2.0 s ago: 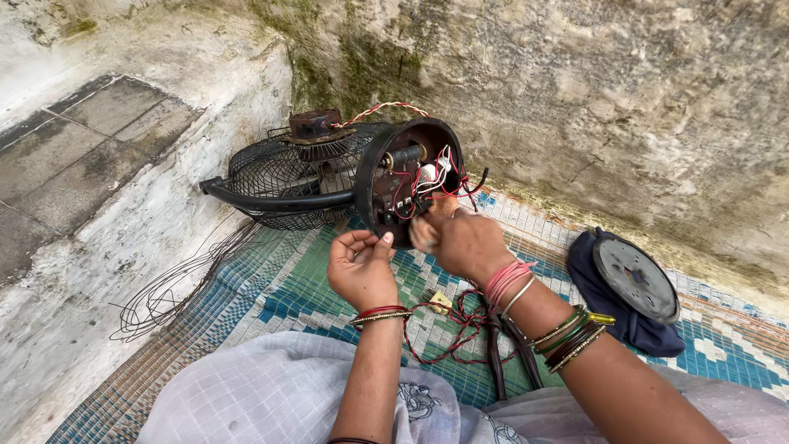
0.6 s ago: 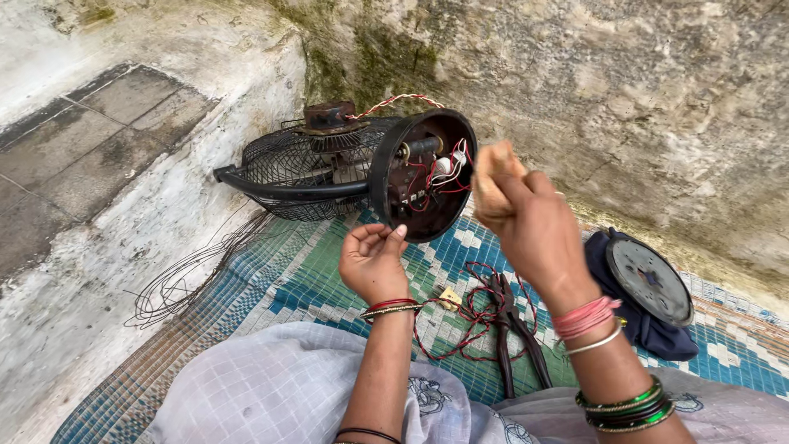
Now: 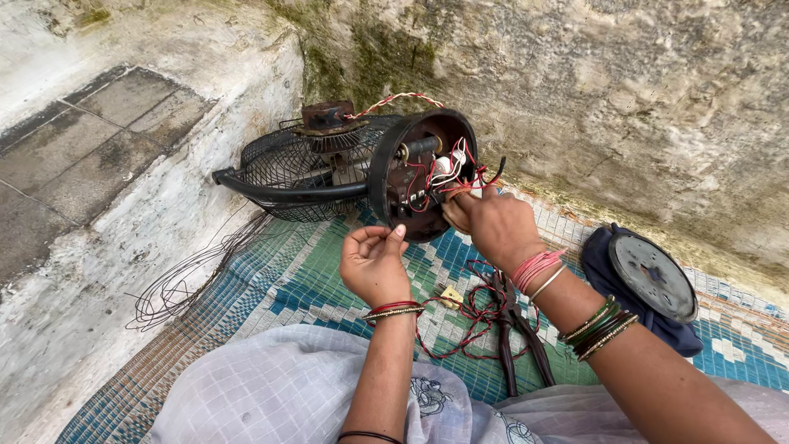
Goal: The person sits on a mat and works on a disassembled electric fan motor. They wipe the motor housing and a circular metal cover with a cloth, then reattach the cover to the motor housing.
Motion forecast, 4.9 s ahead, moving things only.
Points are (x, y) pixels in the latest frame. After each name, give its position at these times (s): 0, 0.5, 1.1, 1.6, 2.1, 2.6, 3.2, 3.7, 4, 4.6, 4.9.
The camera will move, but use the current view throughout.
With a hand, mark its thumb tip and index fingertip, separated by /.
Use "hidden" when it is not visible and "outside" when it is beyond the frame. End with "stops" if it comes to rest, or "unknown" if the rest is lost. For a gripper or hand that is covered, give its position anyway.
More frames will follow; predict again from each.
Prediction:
orange cleaning rag: (459, 205) (500, 260) (454, 211) (478, 239) (469, 199) (474, 192) (487, 222) (506, 214) (454, 255) (455, 276) (531, 161)
right hand: (461, 221)/(456, 199) (507, 281)/(501, 262) (457, 223)/(450, 195) (486, 254)/(479, 229) (480, 222)/(474, 187) (480, 220)/(474, 195) (489, 246)/(528, 200) (522, 241)/(517, 210) (475, 288)/(472, 273) (476, 271)/(469, 255) (482, 213)/(485, 182)

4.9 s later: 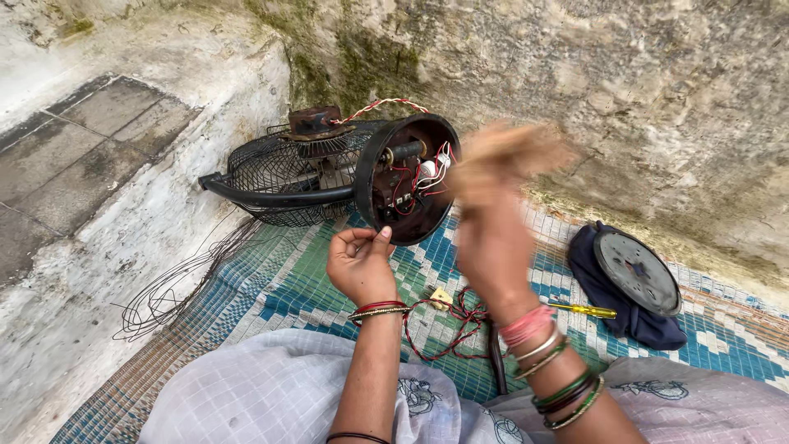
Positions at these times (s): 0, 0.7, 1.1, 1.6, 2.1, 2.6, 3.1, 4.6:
orange cleaning rag: (505, 160) (424, 251) (468, 170) (420, 155) (430, 134) (412, 144) (452, 257) (417, 300)
right hand: (460, 214)/(462, 182) (444, 243)/(428, 238) (485, 186)/(494, 165) (429, 181)/(430, 147) (452, 161)/(459, 137) (444, 166)/(444, 141) (475, 277)/(481, 269) (427, 184)/(446, 172)

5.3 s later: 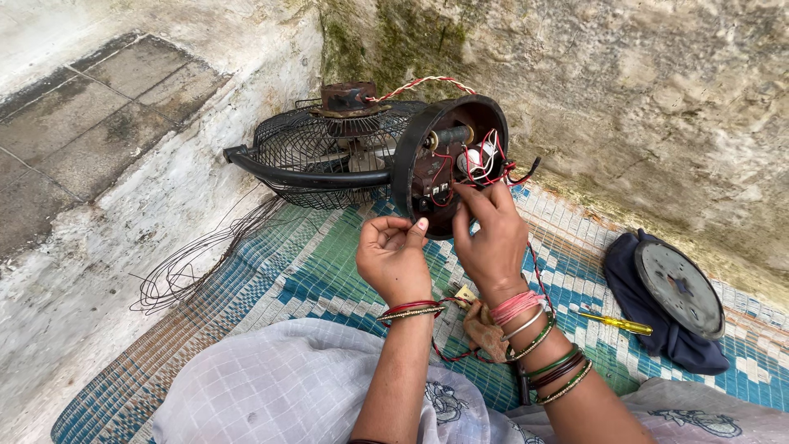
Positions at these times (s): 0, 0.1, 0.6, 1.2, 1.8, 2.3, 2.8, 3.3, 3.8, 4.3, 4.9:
orange cleaning rag: (482, 328) (482, 328) (482, 328) (482, 328) (482, 328) (453, 254) (433, 256) (447, 283) (447, 234) (527, 196) (441, 214)
right hand: (463, 205)/(459, 187) (460, 195)/(462, 184) (444, 183)/(456, 176) (461, 184)/(462, 181) (480, 257)/(499, 274) (467, 215)/(463, 195) (458, 235)/(456, 217) (456, 262)/(452, 243) (442, 256)/(421, 224) (472, 232)/(471, 198) (428, 236)/(416, 212)

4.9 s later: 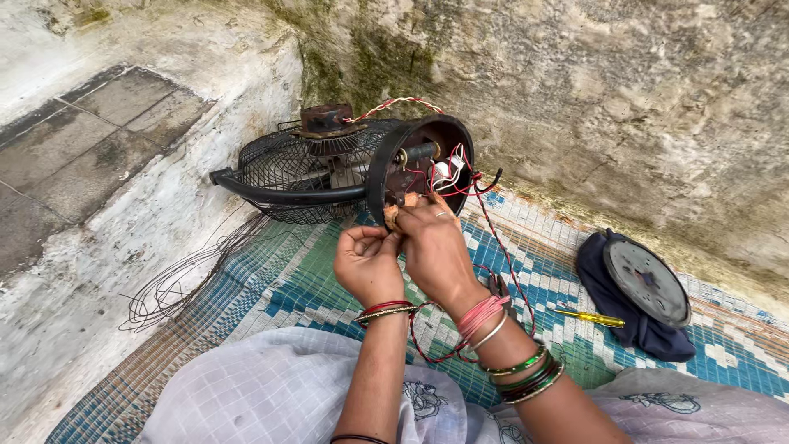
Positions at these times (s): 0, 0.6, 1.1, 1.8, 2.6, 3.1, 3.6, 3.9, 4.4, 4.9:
orange cleaning rag: (404, 211) (465, 257) (453, 228) (432, 233) (449, 254) (660, 145) (552, 151) (485, 286) (430, 268) (444, 280)
right hand: (406, 238)/(393, 216) (474, 250)/(476, 234) (457, 258)/(430, 234) (447, 260)/(435, 237) (446, 263)/(424, 237) (604, 226)/(624, 199) (554, 226)/(545, 207) (492, 239)/(488, 230) (445, 257)/(429, 226) (458, 259)/(441, 243)

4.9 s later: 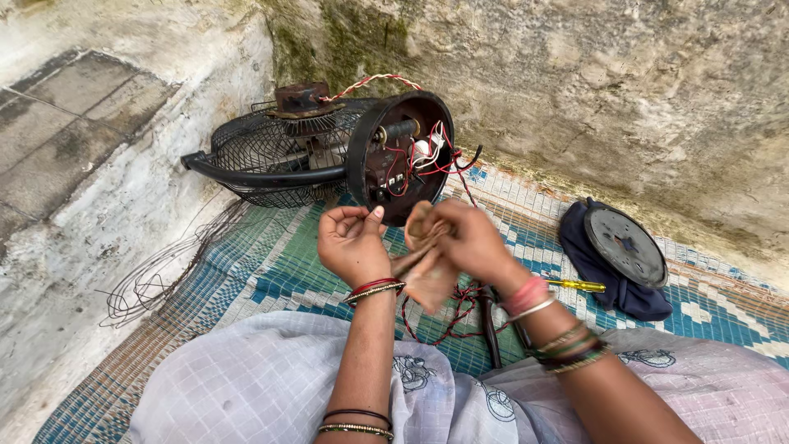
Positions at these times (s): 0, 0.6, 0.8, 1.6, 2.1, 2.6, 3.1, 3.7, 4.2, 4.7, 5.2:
orange cleaning rag: (428, 257) (454, 233) (513, 107) (403, 128) (393, 193) (416, 242) (475, 303) stops
round black metal cover: (625, 245) (625, 245) (625, 245) (625, 245) (625, 245) (625, 245) (625, 245) (629, 237) (632, 174) (536, 170) (547, 204)
left hand: (378, 206)/(358, 210) (379, 205)/(358, 207) (379, 204)/(358, 207) (382, 209)/(356, 201) (374, 206)/(360, 201) (386, 205)/(365, 203) (384, 208)/(363, 203) (384, 201)/(363, 197) (385, 199)/(363, 196) (383, 201)/(362, 199) (394, 221)/(376, 217)
right hand: (441, 235)/(424, 220) (441, 241)/(459, 219) (501, 197)/(507, 165) (419, 120)/(410, 96) (400, 216)/(386, 185) (436, 270)/(426, 260) (517, 274)/(499, 260) (600, 245)/(613, 233) (663, 192)/(662, 184) (589, 169)/(590, 164) (583, 179)/(584, 183)

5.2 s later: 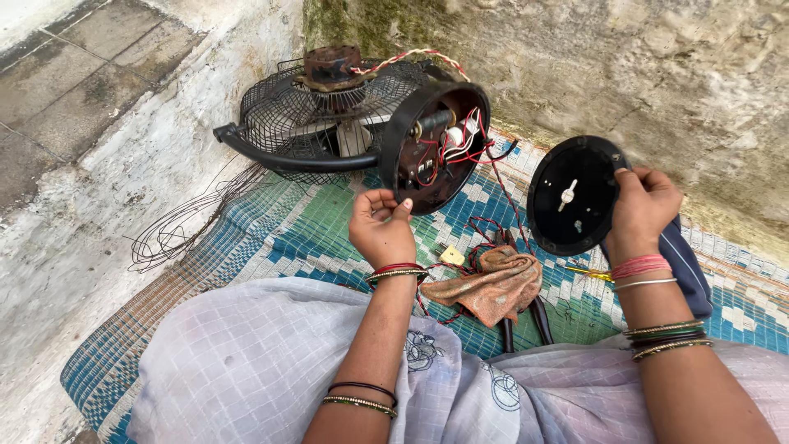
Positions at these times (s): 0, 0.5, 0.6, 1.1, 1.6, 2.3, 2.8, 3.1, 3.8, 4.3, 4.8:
black electric fan with open housing: (374, 127) (374, 144) (372, 145) (368, 153) (382, 158) stops
orange cleaning rag: (493, 285) (493, 285) (493, 285) (493, 285) (493, 285) (533, 255) (572, 166) (493, 172) (558, 179) (585, 167) (610, 169)
round black metal cover: (577, 195) (565, 206) (566, 207) (580, 178) (529, 187) (474, 202) (530, 225) (552, 232) (512, 201) (516, 201) (517, 206)
left hand: (411, 201)/(393, 196) (412, 228)/(400, 224) (412, 231)/(397, 228) (406, 246)/(395, 243) (435, 212)/(418, 194) (416, 203)/(403, 182) (465, 223)/(460, 190) (467, 221)/(462, 187) (449, 206)/(435, 172) (456, 206)/(441, 173) (454, 207)/(442, 176)
right hand: (622, 171)/(622, 175) (591, 188)/(594, 183) (590, 190)/(596, 183) (624, 173)/(647, 159) (577, 189)/(576, 173) (553, 233)/(567, 219) (578, 189)/(600, 157) (480, 230)/(489, 194) (578, 196)/(588, 165) (596, 194)/(613, 152) (615, 186)/(631, 144)

